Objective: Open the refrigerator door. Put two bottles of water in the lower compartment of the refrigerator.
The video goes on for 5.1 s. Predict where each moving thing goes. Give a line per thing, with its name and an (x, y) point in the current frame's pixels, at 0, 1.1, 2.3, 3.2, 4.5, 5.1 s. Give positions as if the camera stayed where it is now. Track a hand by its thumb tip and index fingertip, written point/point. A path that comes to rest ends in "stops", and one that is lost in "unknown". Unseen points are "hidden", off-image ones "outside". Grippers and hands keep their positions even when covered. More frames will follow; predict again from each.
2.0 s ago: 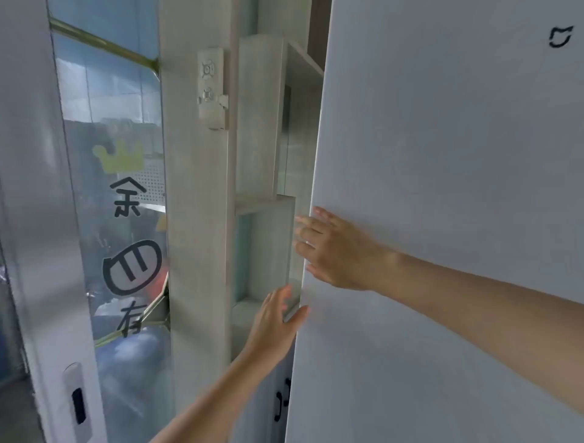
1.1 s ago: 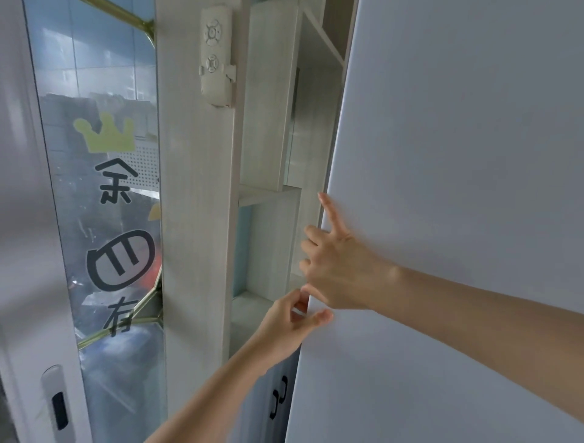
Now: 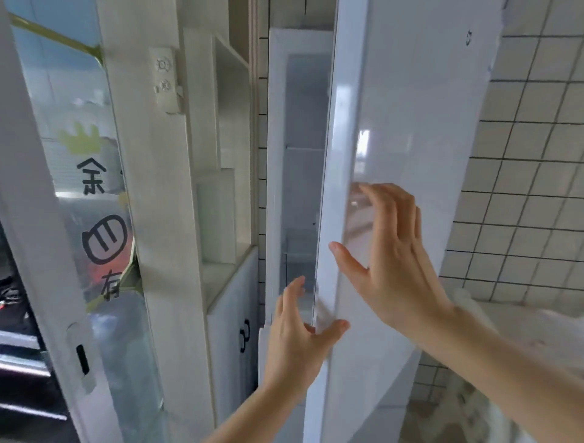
white refrigerator door: (401, 183) outside outside (566, 387) stops
left hand: (348, 318)/(312, 275) outside outside outside outside outside
right hand: (333, 244)/(358, 189) outside outside outside outside outside

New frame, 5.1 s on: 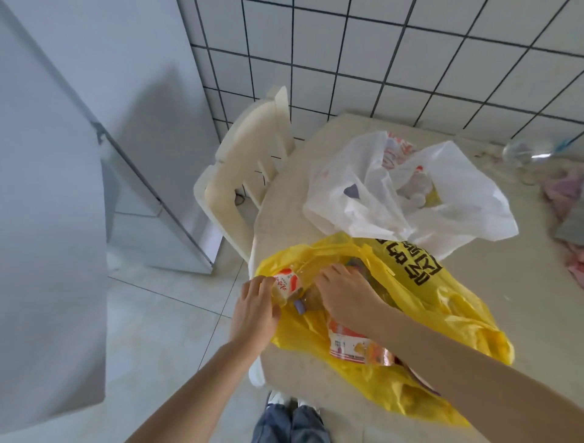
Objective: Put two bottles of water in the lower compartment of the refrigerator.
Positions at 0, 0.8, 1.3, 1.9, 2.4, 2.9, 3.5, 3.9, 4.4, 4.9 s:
yellow plastic bag: (383, 324) (371, 323) (375, 326) (379, 327) (383, 325) (385, 330) stops
white-capped water bottle with red label: (290, 281) (290, 281) (290, 281) (290, 281) (289, 280) (314, 253) (296, 268) (204, 377) outside outside
blue-capped water bottle with purple lettering: (312, 298) (312, 298) (312, 298) (312, 298) (346, 281) (353, 278) (359, 270) (301, 336) outside outside
left hand: (278, 306)/(274, 279) (299, 232)/(305, 243) (273, 264)/(270, 255) (282, 295)/(273, 276) (267, 305)/(259, 288) (317, 249)/(303, 230) (308, 250)/(292, 229) (196, 372)/(174, 347) outside unknown
right hand: (319, 291)/(314, 277) (384, 254)/(369, 227) (402, 267)/(389, 248) (313, 294)/(312, 283) (307, 309)/(300, 293) (344, 291)/(344, 270) (374, 262)/(376, 237) (304, 333)/(296, 290) outside outside

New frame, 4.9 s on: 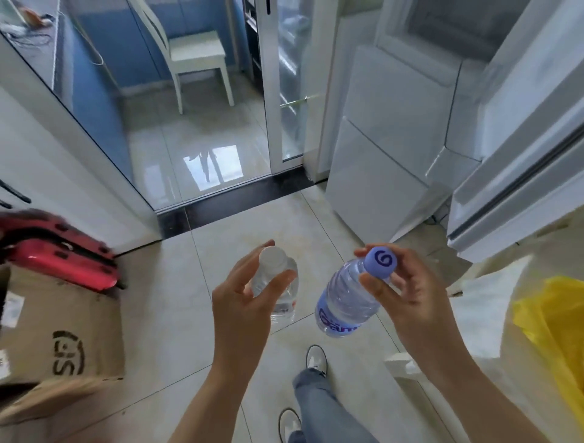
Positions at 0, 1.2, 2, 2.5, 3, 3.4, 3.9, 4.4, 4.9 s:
white-capped water bottle with red label: (277, 289) (297, 10) outside outside outside outside outside outside outside
blue-capped water bottle with purple lettering: (350, 296) outside outside outside outside outside outside outside outside
left hand: (291, 273)/(279, 247) (310, 6)/outside outside outside outside outside outside outside outside
right hand: (365, 277)/(366, 253) outside outside outside outside outside outside outside outside

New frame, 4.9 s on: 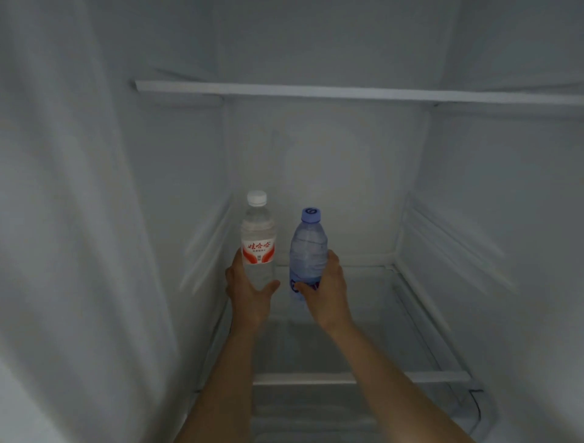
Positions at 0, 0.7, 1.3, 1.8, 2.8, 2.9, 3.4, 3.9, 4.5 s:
white-capped water bottle with red label: (258, 247) (256, 226) (254, 228) (254, 228) hidden hidden hidden hidden hidden
blue-capped water bottle with purple lettering: (308, 255) (290, 236) (290, 239) (290, 239) hidden hidden hidden hidden hidden
left hand: (278, 285)/(244, 251) (272, 262)/(248, 234) (261, 281)/(235, 259) (300, 433)/(305, 409) unknown
right hand: (295, 283)/(318, 252) (277, 261)/(299, 235) (302, 266)/(319, 250) outside/(374, 425) unknown

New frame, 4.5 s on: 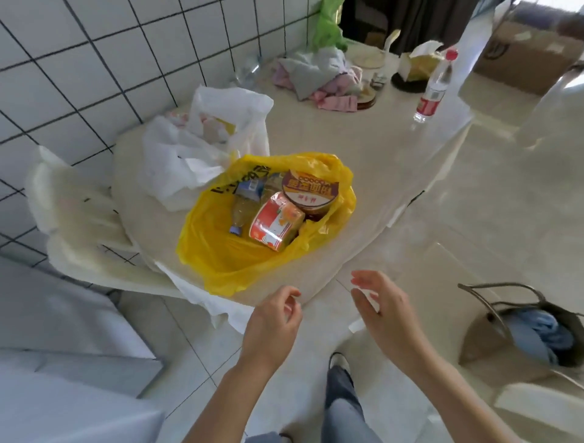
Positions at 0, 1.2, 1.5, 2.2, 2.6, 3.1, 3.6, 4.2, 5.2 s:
blue-capped water bottle with colorful label: (246, 201) (246, 201) (246, 201) (241, 201) (234, 170) (228, 186) (225, 195) (212, 193) (322, 418)
blue-capped water bottle with colorful label: (272, 187) (272, 187) (272, 187) (270, 176) (264, 158) (251, 165) (250, 175) (244, 175) (389, 333)
left hand: (300, 300)/(303, 292) (236, 217)/(229, 215) (236, 221)/(229, 218) (228, 218)/(221, 218) (231, 175)/(220, 175) (231, 185)/(221, 180) (238, 193)/(216, 183) (214, 187)/(203, 181) (297, 372)/(280, 377)
right hand: (354, 292)/(350, 277) (257, 198)/(259, 199) (265, 206)/(261, 211) (267, 208)/(266, 212) (272, 163)/(258, 164) (256, 172)/(243, 163) (249, 186)/(243, 173) (244, 177)/(238, 167) (364, 299)/(347, 270)

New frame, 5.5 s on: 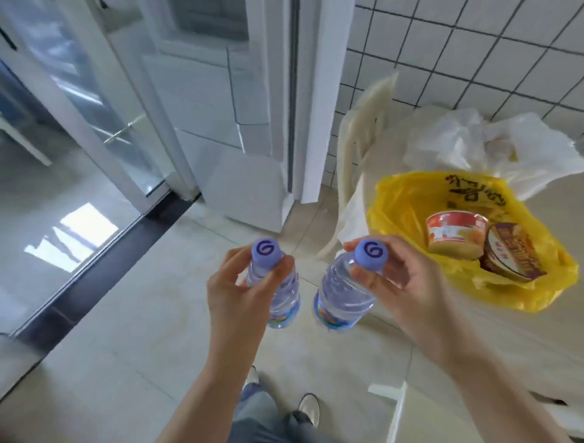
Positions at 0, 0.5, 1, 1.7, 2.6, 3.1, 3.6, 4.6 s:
blue-capped water bottle with colorful label: (275, 286) outside outside (27, 47) outside outside outside outside
blue-capped water bottle with colorful label: (348, 288) (62, 279) outside (67, 44) outside outside outside outside
left hand: (288, 260)/(279, 249) (6, 282)/outside outside (46, 43)/(31, 27) outside outside outside outside
right hand: (352, 272)/(352, 250) (65, 259)/(80, 241) outside/(0, 157) (66, 32)/(71, 24) outside outside outside outside

